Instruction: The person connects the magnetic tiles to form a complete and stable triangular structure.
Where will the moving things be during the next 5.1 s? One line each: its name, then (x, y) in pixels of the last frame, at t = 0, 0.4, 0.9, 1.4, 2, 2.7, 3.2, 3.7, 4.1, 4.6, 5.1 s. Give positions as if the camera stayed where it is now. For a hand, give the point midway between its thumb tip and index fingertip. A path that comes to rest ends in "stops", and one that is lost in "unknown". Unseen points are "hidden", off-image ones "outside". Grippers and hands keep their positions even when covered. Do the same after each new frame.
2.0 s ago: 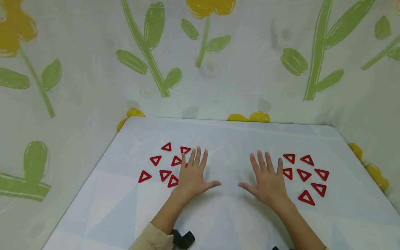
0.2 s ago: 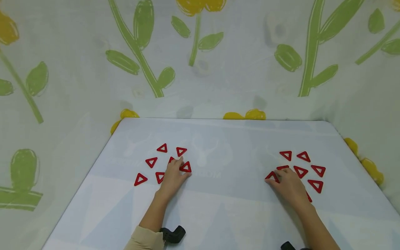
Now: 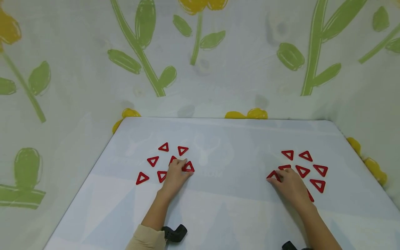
red triangular magnetic tile: (189, 167) (191, 169) (195, 169) (201, 169) (207, 170) (217, 171) (223, 172) stops
red triangular magnetic tile: (274, 176) (269, 177) (262, 177) (257, 176) (251, 174) (244, 173) (237, 172) (234, 172) stops
left hand: (188, 167) (191, 169) (195, 170) (200, 170) (206, 170) (216, 171) (222, 172) (224, 171) stops
right hand: (272, 178) (269, 179) (262, 178) (258, 177) (251, 175) (243, 173) (236, 173) (233, 173) stops

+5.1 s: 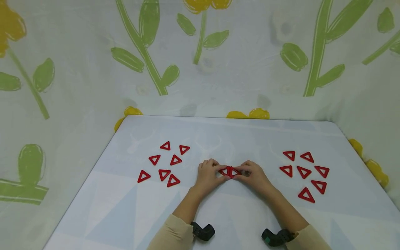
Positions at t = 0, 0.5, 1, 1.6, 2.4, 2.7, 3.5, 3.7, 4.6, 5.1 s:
red triangular magnetic tile: (287, 170) (287, 170) (287, 170) (287, 170) (287, 170) (287, 170) (277, 170) (275, 171) (261, 169) (256, 169)
right hand: (233, 174) (243, 175) (262, 176) (282, 172) (289, 171) (287, 173) (279, 173) (277, 174) (265, 172) (259, 172)

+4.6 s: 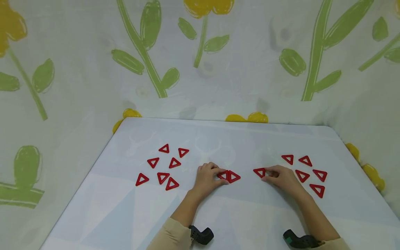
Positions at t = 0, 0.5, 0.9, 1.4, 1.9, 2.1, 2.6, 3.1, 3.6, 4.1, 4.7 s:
red triangular magnetic tile: (261, 172) (255, 172) (251, 172) (245, 171) (239, 172) stops
right hand: (264, 175) (258, 175) (253, 174) (248, 174) (243, 174) (242, 174) (241, 174) (243, 174) (251, 177) (268, 177) (296, 187)

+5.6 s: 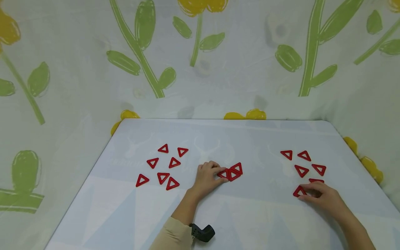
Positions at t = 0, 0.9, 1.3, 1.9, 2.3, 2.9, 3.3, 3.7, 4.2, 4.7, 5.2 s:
red triangular magnetic tile: (224, 174) (225, 175) (225, 175) (224, 175) (224, 175) (225, 176) (227, 176) (227, 181) (228, 182) (229, 183) (230, 186)
red triangular magnetic tile: (238, 168) (238, 167) (238, 167) (238, 167) (238, 167) (237, 167) (236, 166) (234, 167) (232, 168) (231, 168) (229, 170)
red triangular magnetic tile: (301, 192) (281, 187) (274, 186) (263, 183) (257, 182) (245, 181) (241, 179) stops
right hand: (301, 193) (283, 190) (274, 189) (264, 185) (258, 185) (245, 184) (242, 183) (243, 181) stops

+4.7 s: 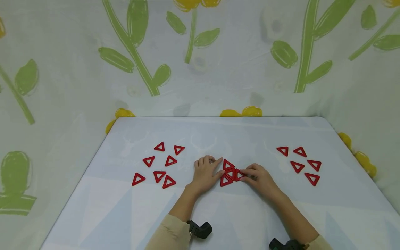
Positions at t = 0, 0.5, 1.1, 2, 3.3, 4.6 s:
left hand: (222, 165) (223, 168) (221, 170) (220, 171) (225, 169) (230, 169)
right hand: (240, 177) (238, 177) (239, 175) (240, 171) (236, 172) (232, 179)

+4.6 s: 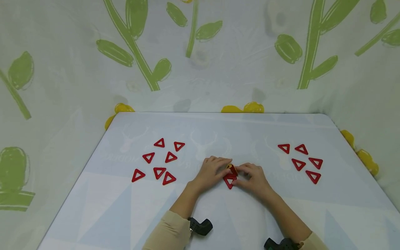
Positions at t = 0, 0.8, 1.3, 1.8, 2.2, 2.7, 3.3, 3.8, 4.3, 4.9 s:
red triangular magnetic tile: (230, 182) (230, 184) (230, 184) (230, 184) (230, 184) (230, 183) (234, 182) (238, 179) (238, 175) (237, 172)
left hand: (230, 167) (229, 168) (229, 175) (228, 171) (227, 170) (228, 170) (225, 169) (225, 173) stops

